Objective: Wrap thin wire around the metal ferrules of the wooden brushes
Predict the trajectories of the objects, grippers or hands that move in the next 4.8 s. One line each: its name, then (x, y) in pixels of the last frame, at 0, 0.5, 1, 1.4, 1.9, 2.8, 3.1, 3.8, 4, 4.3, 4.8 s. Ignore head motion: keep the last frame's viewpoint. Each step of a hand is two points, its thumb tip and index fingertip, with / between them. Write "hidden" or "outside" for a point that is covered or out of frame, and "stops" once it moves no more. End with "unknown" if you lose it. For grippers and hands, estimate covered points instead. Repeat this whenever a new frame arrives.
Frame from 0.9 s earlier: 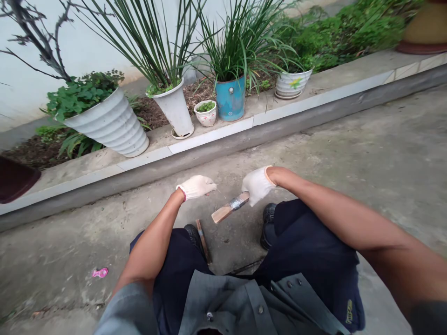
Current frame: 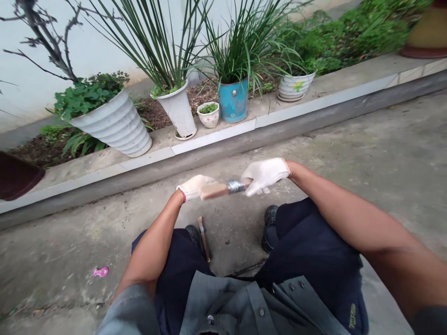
wooden brush with wire-wrapped ferrule: (234, 187) (229, 179) (229, 183) (234, 206) (228, 171) (229, 176) (227, 168) (230, 180) (225, 172) (228, 176) (236, 203)
left hand: (219, 187)/(215, 193) (226, 194)/(217, 202) (218, 194)/(218, 192) (223, 191)/(214, 199) (224, 189)/(218, 198) (223, 189)/(216, 199) (222, 186)/(217, 195) (223, 194)/(216, 203) (222, 191)/(216, 200) (222, 189)/(219, 195) (224, 200)/(215, 208)
right hand: (248, 197)/(252, 193) (243, 186)/(247, 182) (243, 193)/(248, 188) (251, 209)/(254, 203) (237, 180)/(244, 177) (241, 182)/(244, 179) (236, 180)/(244, 178) (245, 186)/(247, 182) (236, 180)/(242, 178) (238, 190)/(242, 188) (252, 205)/(252, 201)

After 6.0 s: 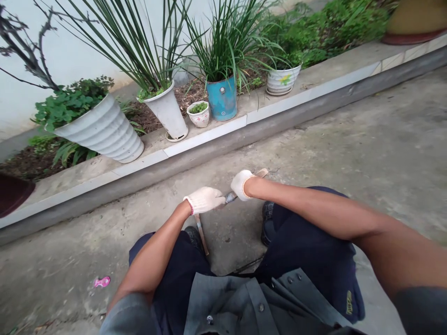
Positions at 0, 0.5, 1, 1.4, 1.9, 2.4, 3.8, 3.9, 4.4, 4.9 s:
wooden brush with wire-wrapped ferrule: hidden (214, 171) (228, 216) (224, 183) (215, 182) (230, 201) (216, 179) (214, 177) (218, 190) (225, 193)
thin metal wire: hidden (218, 181) (222, 197) (220, 194) (218, 191) hidden (219, 189) (217, 187) hidden hidden
left hand: (225, 200)/(216, 207) (219, 188)/(216, 197) (216, 187)/(216, 192) (220, 194)/(213, 202) (216, 194)/(212, 199) (219, 197)/(211, 205) (218, 196)/(213, 205) (218, 195)/(214, 204) (212, 195)/(209, 198) (215, 198)/(209, 206)

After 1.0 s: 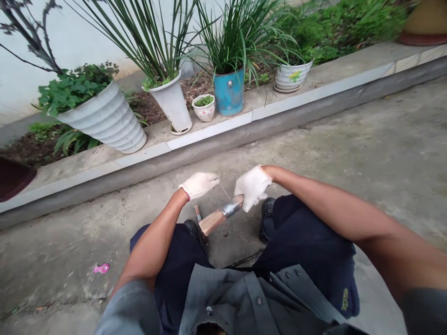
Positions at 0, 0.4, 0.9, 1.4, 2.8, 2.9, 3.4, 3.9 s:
wooden brush with wire-wrapped ferrule: (230, 209) (227, 178) (218, 175) (232, 196) (219, 174) (217, 171) (221, 183) (227, 188)
thin metal wire: (224, 191) (223, 188) (221, 185) hidden (221, 183) (220, 181) hidden hidden
left hand: (219, 181)/(218, 186) (223, 188)/(215, 196) (219, 187)/(215, 193) (222, 191)/(213, 198) (221, 190)/(215, 198) (220, 189)/(216, 198) (214, 189)/(211, 192) (217, 192)/(211, 200)
right hand: (248, 214)/(251, 207) (243, 183)/(242, 179) (229, 187)/(237, 184) (249, 196)/(248, 193) (233, 181)/(236, 178) (227, 180)/(234, 176) (234, 193)/(239, 189) (245, 190)/(245, 187)

